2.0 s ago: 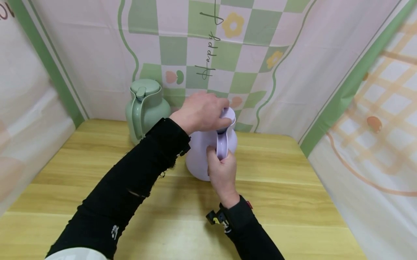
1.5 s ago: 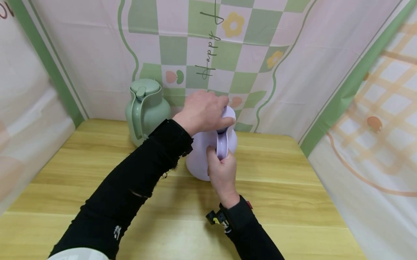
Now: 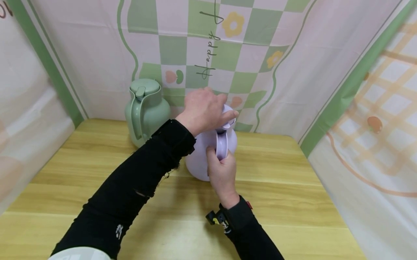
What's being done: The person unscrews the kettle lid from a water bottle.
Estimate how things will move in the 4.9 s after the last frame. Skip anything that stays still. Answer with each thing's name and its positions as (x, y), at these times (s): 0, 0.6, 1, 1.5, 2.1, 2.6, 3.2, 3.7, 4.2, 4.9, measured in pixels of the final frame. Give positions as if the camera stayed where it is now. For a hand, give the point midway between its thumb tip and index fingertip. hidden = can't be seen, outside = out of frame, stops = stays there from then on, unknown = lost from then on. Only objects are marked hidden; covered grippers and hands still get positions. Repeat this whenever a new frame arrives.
left hand: (236, 111) (239, 102) (234, 112) (236, 113) (236, 115) (234, 116) (235, 116) (236, 115) (235, 115) (231, 117)

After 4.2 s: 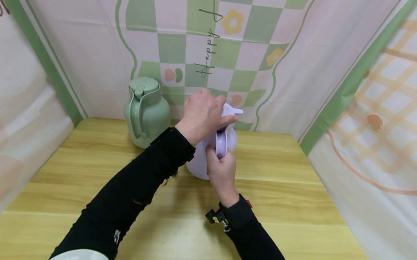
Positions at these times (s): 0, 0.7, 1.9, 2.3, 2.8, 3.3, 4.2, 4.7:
left hand: (234, 114) (230, 116) (239, 106) (236, 114) (239, 113) (235, 115) (237, 114) (233, 117)

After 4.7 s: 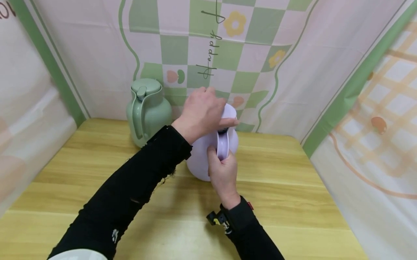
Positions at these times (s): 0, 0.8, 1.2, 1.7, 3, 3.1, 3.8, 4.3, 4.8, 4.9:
left hand: (234, 118) (243, 111) (240, 112) (240, 113) (233, 118) (233, 119) (231, 119) (231, 119) (232, 111) (236, 110)

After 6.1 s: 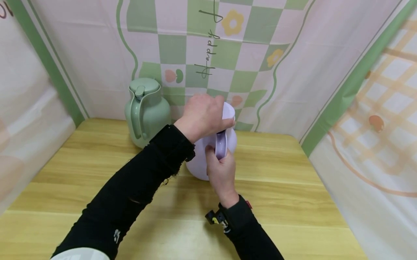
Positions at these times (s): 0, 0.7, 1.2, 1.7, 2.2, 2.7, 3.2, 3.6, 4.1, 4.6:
purple kettle: (208, 148) (208, 148) (210, 146) (211, 145) (212, 144) (214, 143) (223, 137) (232, 133) (240, 130) (246, 128)
purple and white kettle lid: (222, 111) (221, 103) (218, 98) (209, 90) (191, 94) (187, 102) (192, 111) (201, 118) (205, 126) (209, 133)
left hand: (233, 117) (232, 106) (227, 89) (210, 80) (191, 87) (187, 97) (192, 107) (202, 113) (212, 128) (217, 138)
right hand: (219, 155) (220, 155) (219, 155) (219, 154) (221, 153) (226, 152) (237, 143) (248, 136) (258, 133) (262, 130)

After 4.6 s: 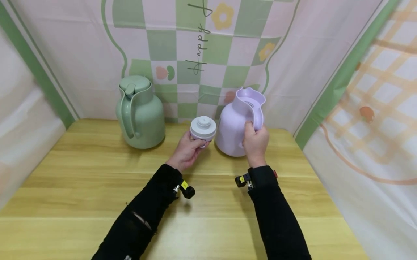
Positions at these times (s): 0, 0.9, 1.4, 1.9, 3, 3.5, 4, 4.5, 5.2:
purple and white kettle lid: (203, 130) (205, 137) stops
left hand: (211, 135) (214, 146) (215, 147) (215, 150) (216, 153) (216, 151) (212, 152) (204, 151) (186, 152)
right hand: (256, 125) (258, 122) (259, 124) (259, 124) (258, 123) (258, 124) (259, 126) (257, 124) (234, 145)

